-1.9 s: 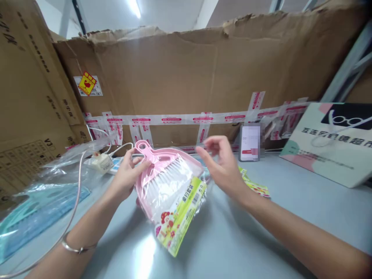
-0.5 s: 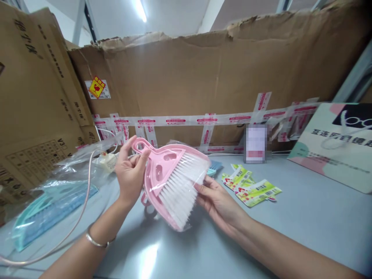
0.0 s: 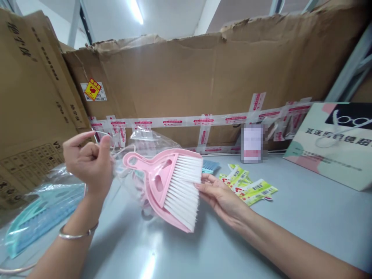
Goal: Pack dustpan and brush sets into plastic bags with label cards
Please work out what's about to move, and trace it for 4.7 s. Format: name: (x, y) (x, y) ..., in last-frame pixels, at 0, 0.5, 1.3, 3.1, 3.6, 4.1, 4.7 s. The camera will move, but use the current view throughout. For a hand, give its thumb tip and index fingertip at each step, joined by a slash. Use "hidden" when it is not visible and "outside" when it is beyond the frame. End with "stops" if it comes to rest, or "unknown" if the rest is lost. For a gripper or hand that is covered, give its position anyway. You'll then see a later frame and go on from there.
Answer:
pink dustpan: (167, 186) (188, 167) (168, 176) (167, 169) (186, 222) (188, 199) (186, 195)
pink brush with white bristles: (170, 183) (189, 166) (192, 174) (207, 170) (207, 170) (207, 167) (248, 130)
clear plastic bag: (137, 157) (82, 160) stops
left hand: (97, 132)/(84, 130) (101, 138)/(82, 125) (162, 181)/(161, 167) (137, 157)/(132, 159) (168, 158)/(176, 153) (178, 178)/(184, 171) (174, 178)/(181, 167)
right hand: (196, 183)/(199, 174) (208, 172)/(208, 164) (196, 175)/(191, 173) unknown

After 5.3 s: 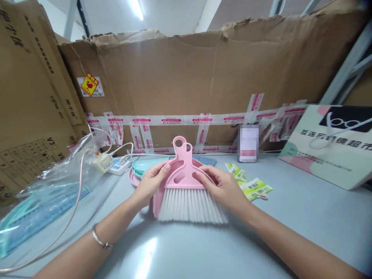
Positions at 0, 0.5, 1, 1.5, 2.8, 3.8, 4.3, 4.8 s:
pink dustpan: (179, 186) (193, 191) (190, 190) (190, 191) (197, 198) (187, 179) stops
pink brush with white bristles: (189, 188) (194, 187) (191, 185) (190, 186) (197, 193) (187, 174) stops
yellow-green label card: (255, 189) (255, 189) (255, 189) (255, 189) (255, 189) (248, 159) (199, 202) (195, 189)
left hand: (172, 165)/(177, 161) (181, 173)/(185, 167) (182, 176)/(183, 166) (181, 174)/(184, 167) (188, 184)/(190, 175) (178, 173)/(175, 162) (177, 170)/(175, 163) (181, 177)/(177, 165)
right hand: (198, 174)/(196, 177) (207, 171)/(201, 166) (202, 169)/(195, 168) (200, 172)/(192, 168) (197, 175)/(195, 179) (262, 157)/(271, 159) (205, 190)/(212, 188) (205, 180)/(212, 181)

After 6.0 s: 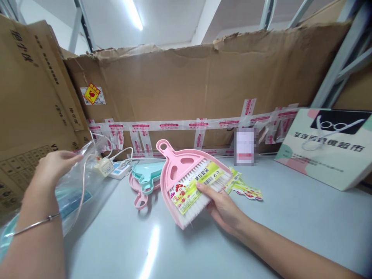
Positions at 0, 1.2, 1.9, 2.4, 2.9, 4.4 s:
pink dustpan: (189, 180) (188, 197) (198, 170) (184, 170) (186, 176) (186, 156)
pink brush with white bristles: (187, 175) (187, 189) (197, 166) (183, 165) (185, 170) (186, 153)
yellow-green label card: (199, 186) (195, 197) (206, 179) (190, 173) (190, 179) (188, 164)
clear plastic bag: (81, 170) (173, 162) (194, 153) (182, 158) (185, 170) (186, 158)
left hand: (84, 155)/(75, 156) (174, 179)/(179, 179) (173, 170)/(163, 156) (178, 177)/(177, 170) (177, 176)/(179, 180) (170, 172)/(165, 176)
right hand: (197, 183)/(194, 174) (193, 194)/(189, 187) (206, 179)/(206, 169) (208, 170)/(213, 170) (204, 175)/(200, 174) (207, 179)/(208, 155)

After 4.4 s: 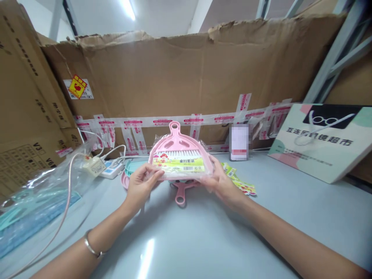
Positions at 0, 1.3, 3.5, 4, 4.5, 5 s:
pink dustpan: (179, 154) (180, 159) (294, 181) stops
pink brush with white bristles: (178, 150) (180, 156) (291, 177) stops
yellow-green label card: (180, 163) (179, 174) (303, 189) stops
clear plastic bag: (179, 157) (180, 162) (301, 192) stops
teal dustpan: (134, 168) (134, 168) (157, 156) (187, 193) (176, 168) (176, 180)
left hand: (162, 171)/(157, 175) (156, 171)/(149, 160) (147, 172)/(153, 174) (158, 188)/(164, 189) (157, 166)/(159, 159) (160, 170)/(163, 163)
right hand: (200, 178)/(202, 153) (202, 172)/(213, 150) (295, 142)/(300, 137) (201, 164)/(204, 165) (200, 167)/(201, 171) (197, 178)/(191, 172)

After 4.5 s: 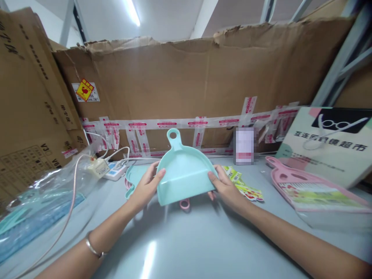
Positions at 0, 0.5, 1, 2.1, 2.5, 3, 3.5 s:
teal dustpan: (183, 172) (182, 183) (185, 184) (176, 187) (191, 193) (195, 197) (197, 200)
teal brush with blue bristles: (193, 172) (193, 172) (210, 167) (197, 188) (195, 191) (198, 194) (200, 196)
left hand: (163, 169)/(164, 161) (166, 173)/(168, 166) (167, 175)/(171, 166) (171, 176)/(177, 172) (179, 184)/(181, 175) (182, 187)/(185, 178) (185, 189)/(185, 180)
right hand: (206, 171)/(207, 175) (202, 182)/(196, 176) (202, 177)/(199, 182) (203, 172)/(200, 173) (201, 174)/(201, 176) (196, 175)/(194, 171) (195, 177)/(189, 176)

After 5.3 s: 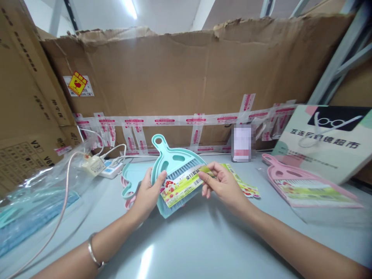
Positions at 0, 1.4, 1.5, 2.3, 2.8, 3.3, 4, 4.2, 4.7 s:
teal dustpan: (179, 177) (182, 176) (184, 176) (197, 162) (193, 168) (180, 190) (193, 168) (191, 167) (186, 171)
teal brush with blue bristles: (178, 172) (181, 171) (184, 171) (197, 157) (192, 164) (180, 185) (191, 164) (189, 163) (186, 167)
yellow-green label card: (186, 185) (189, 181) (190, 181) (204, 166) (200, 171) (186, 191) (198, 173) (196, 173) (192, 177)
clear plastic bag: hidden hidden hidden (151, 161) (148, 160) (161, 147) (185, 153) (184, 153) (180, 155)
left hand: (165, 173)/(165, 169) (173, 176)/(164, 164) (151, 160)/(144, 147) (156, 178)/(159, 180) (154, 172)/(157, 174) (154, 168)/(157, 151) (172, 194)/(185, 175) (176, 201)/(192, 183) (178, 181)/(178, 171)
right hand: (197, 172)/(206, 175) (195, 177)/(189, 175) (196, 176)/(191, 174) (209, 167)/(204, 166) (205, 171)/(201, 170) (192, 185)/(188, 185) (201, 174)/(198, 168) stops

